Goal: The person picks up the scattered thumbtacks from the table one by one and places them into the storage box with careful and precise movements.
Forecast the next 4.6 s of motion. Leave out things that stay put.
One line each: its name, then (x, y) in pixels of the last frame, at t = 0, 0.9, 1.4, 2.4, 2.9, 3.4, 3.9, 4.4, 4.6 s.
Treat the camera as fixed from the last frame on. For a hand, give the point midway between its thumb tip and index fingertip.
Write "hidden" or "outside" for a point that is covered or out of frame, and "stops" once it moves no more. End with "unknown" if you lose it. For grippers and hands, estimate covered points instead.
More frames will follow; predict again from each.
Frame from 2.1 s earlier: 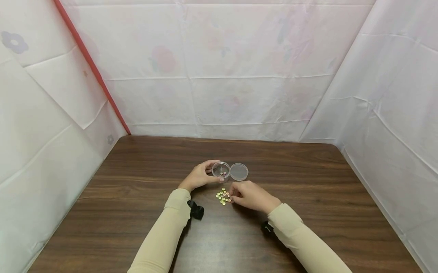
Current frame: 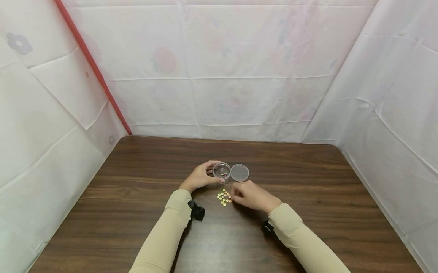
gold thumbtack: (231, 198) (226, 177) (222, 173) hidden hidden hidden hidden hidden hidden
right hand: (226, 198) (221, 178) (217, 174) (220, 178) (223, 188) (226, 197) stops

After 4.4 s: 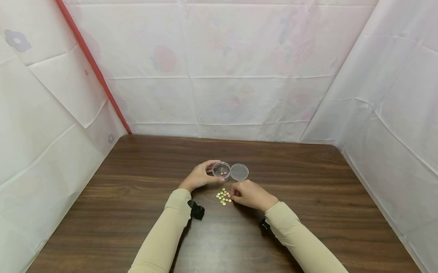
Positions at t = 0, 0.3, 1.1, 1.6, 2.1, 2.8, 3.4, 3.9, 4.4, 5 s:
gold thumbtack: (231, 198) (231, 197) (231, 185) (228, 173) (222, 171) hidden hidden hidden hidden hidden
right hand: (227, 199) (227, 198) (226, 187) (222, 174) (217, 173) (215, 170) (222, 182) (225, 192) (224, 195) (225, 196)

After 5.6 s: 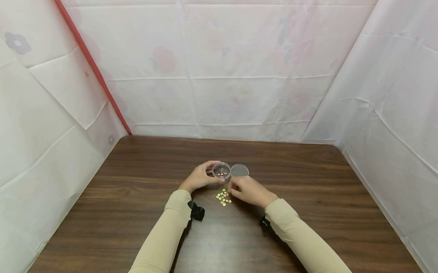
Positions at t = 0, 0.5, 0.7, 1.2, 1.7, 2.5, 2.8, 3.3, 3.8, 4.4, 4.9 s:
gold thumbtack: (229, 191) (227, 180) (226, 174) (223, 169) hidden hidden hidden hidden hidden hidden hidden
gold thumbtack: hidden hidden hidden (227, 193) (227, 193) (227, 194) (227, 194) (228, 194) (228, 194) (230, 190) (227, 176)
right hand: (224, 191) (223, 180) (221, 176) (217, 170) (222, 170) (223, 193) (222, 194) (223, 194) (224, 194) (226, 191) (223, 175)

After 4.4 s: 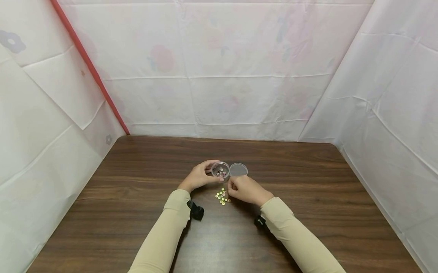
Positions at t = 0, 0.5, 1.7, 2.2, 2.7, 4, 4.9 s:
gold thumbtack: (229, 190) (225, 175) hidden hidden hidden hidden hidden
right hand: (225, 190) (221, 175) (222, 176) (223, 192) (223, 201) (224, 199) (222, 197)

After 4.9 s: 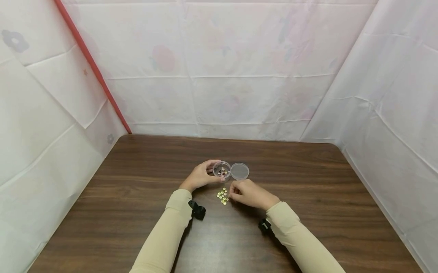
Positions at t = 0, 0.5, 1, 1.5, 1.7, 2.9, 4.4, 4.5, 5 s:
gold thumbtack: (229, 196) (229, 181) (223, 170) hidden hidden hidden hidden hidden hidden
gold thumbtack: (224, 203) (224, 203) (224, 203) (224, 203) (224, 203) (223, 203) (226, 186) (225, 182) (226, 169)
right hand: (224, 197) (223, 183) (218, 171) (218, 168) (220, 172) (219, 205) (221, 187) (221, 183) (221, 170)

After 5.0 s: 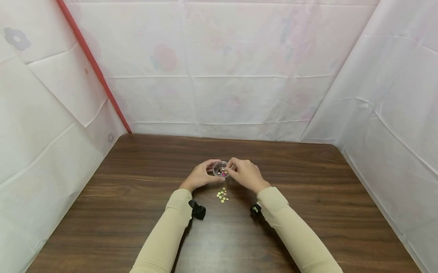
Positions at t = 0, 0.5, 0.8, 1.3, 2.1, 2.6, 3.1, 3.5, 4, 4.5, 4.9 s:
gold thumbtack: (222, 201) (222, 201) (222, 201) (222, 201) (223, 201) (223, 200) (224, 192) (224, 187) (225, 170) (224, 168) hidden
right hand: (221, 169) (220, 166) (220, 173) (218, 193) (217, 201) (219, 201) (219, 195) (219, 187) (221, 170) stops

